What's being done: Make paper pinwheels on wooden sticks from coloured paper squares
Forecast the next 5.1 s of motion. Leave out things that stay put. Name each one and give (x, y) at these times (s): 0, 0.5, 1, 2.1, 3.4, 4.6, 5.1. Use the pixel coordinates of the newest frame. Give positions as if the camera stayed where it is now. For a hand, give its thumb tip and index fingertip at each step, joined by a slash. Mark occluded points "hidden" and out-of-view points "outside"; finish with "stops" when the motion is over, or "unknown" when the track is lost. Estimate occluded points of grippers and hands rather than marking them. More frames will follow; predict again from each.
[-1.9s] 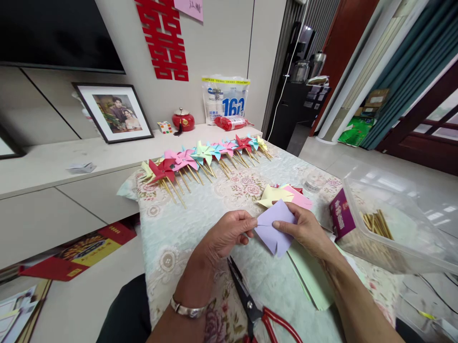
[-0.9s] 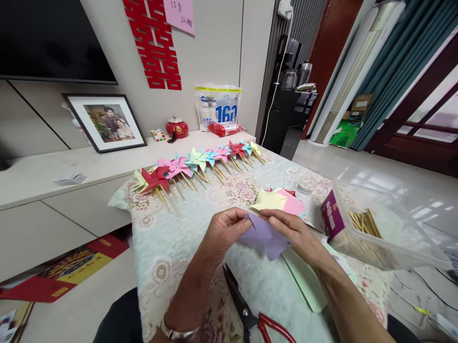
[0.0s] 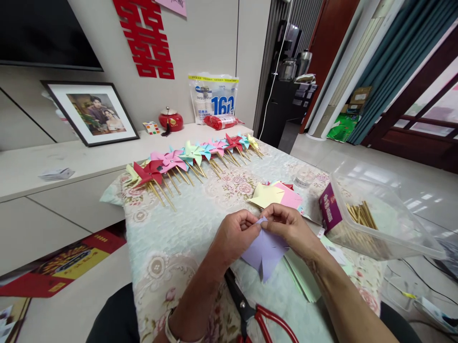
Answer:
purple paper square: (264, 252) (264, 251) (263, 251) (257, 243) (257, 253) (256, 248) (262, 261)
left hand: (265, 227)/(259, 229) (265, 227)/(260, 229) (265, 227)/(259, 228) (259, 220)/(254, 221) (263, 223)/(257, 224) (260, 220)/(253, 223) (265, 226)/(257, 228)
right hand: (258, 227)/(262, 223) (258, 225)/(263, 224) (257, 226)/(263, 224) (255, 229)/(253, 204) (257, 236)/(250, 208) (259, 227)/(253, 209) (262, 222)/(256, 204)

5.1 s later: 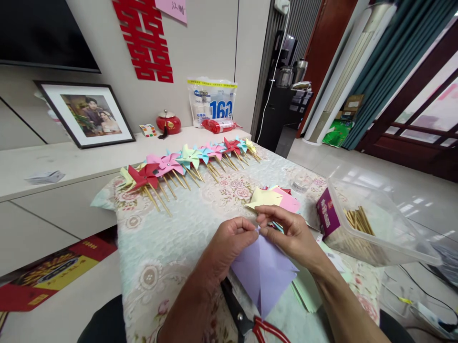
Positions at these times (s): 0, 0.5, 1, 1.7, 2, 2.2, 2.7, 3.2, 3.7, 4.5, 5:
purple paper square: (261, 270) (263, 273) (264, 276) (263, 275) (263, 271) (264, 268) (262, 265) (260, 264) (258, 261) (257, 263) (256, 233)
left hand: (264, 232)/(256, 234) (264, 236)/(255, 235) (265, 238)/(255, 236) (264, 242)/(257, 240) (266, 239)/(257, 239) (265, 237)/(258, 238) (263, 232)/(254, 231) (264, 231)/(257, 233) (263, 233)/(256, 234) (260, 229)/(253, 232) (250, 225)/(243, 213)
right hand: (261, 229)/(255, 210) (262, 229)/(253, 212) (261, 230)/(254, 212) (260, 231)/(255, 211) (261, 230)/(256, 210) (262, 226)/(256, 209) (260, 231)/(252, 213) (255, 241)/(250, 213) (255, 241)/(249, 213) (255, 245)/(247, 216) (265, 224)/(260, 199)

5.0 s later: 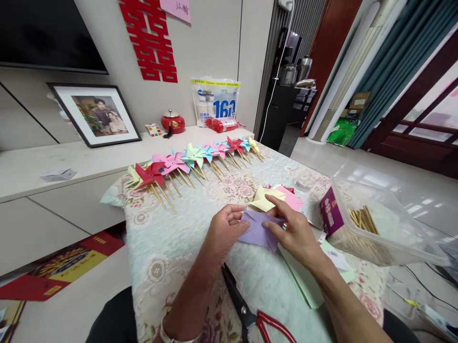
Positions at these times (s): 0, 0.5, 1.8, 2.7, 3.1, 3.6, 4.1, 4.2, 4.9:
purple paper square: (259, 231) (247, 231) (244, 233) (240, 234) (242, 234) stops
left hand: (253, 222)/(247, 211) (232, 229)/(243, 219) (235, 240)/(234, 240) (232, 236)/(230, 228) (233, 234)/(237, 230) (235, 236)/(244, 231) (235, 237)/(243, 228) (237, 238)/(242, 224) (238, 239)/(237, 223)
right hand: (268, 221)/(264, 197) (261, 243)/(243, 214) (255, 242)/(245, 219) (254, 238)/(245, 232) (251, 237)/(249, 240) (250, 237)/(250, 243) (251, 237)/(251, 243) (251, 237)/(251, 243) (259, 238)/(250, 242)

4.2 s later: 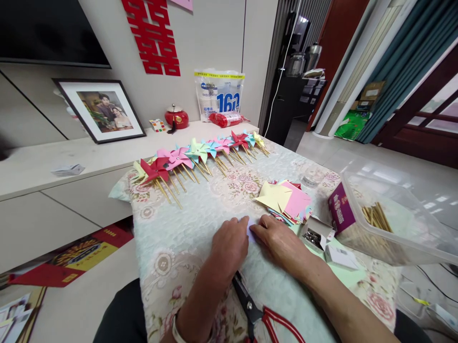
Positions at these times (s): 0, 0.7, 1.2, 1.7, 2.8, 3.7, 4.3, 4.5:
purple paper square: (250, 229) (250, 229) (248, 227) (247, 229) (256, 224) (262, 222) (265, 229) (266, 229)
left hand: (242, 233)/(247, 219) (243, 235)/(242, 219) (241, 236)/(240, 221) (242, 237)/(237, 224) (253, 230)/(248, 227) (264, 225)/(262, 221) (264, 226)/(261, 230) (264, 226)/(260, 230)
right hand: (256, 233)/(256, 239) (265, 234)/(255, 238) (261, 241)/(254, 248) (262, 235)/(254, 230) (260, 231)/(259, 230) (265, 219)/(264, 207) (263, 219)/(264, 215) (263, 221)/(266, 222)

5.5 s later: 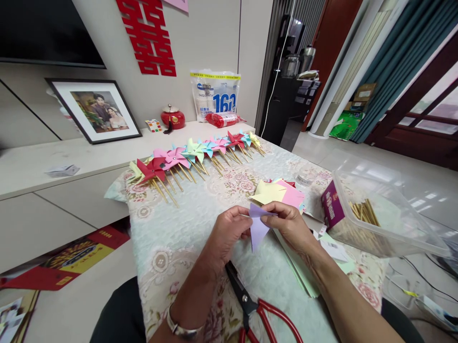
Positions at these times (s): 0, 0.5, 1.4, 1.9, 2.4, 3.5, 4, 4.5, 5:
purple paper square: (258, 225) (257, 228) (251, 220) (256, 226) (256, 222) (256, 226) (260, 228) (252, 220) (243, 233)
left hand: (258, 220)/(254, 216) (253, 216)/(255, 216) (248, 216)/(247, 210) (256, 212)/(256, 213) (259, 213)/(257, 213) (262, 219)/(255, 223) (261, 225)/(255, 227) (253, 220)/(251, 223) (233, 233)/(244, 231)
right hand: (262, 220)/(260, 214) (264, 221)/(258, 219) (269, 212)/(261, 196) (261, 213)/(260, 221) (263, 210)/(262, 217) (258, 218)/(260, 220) (257, 219)/(259, 222) (256, 219)/(256, 221) (251, 233)/(249, 237)

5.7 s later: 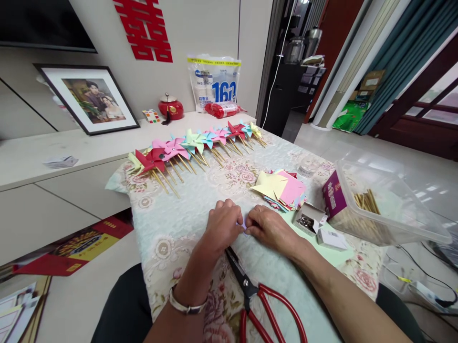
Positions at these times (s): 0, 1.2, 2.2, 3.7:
purple paper square: (244, 225) (244, 223) (245, 203) (241, 220)
left hand: (241, 228)/(241, 225) (244, 229)/(242, 216) (246, 209)/(241, 212) (239, 221)/(235, 225)
right hand: (249, 230)/(250, 231) (251, 221)/(247, 214) (261, 201)/(258, 191) (258, 227)/(260, 234)

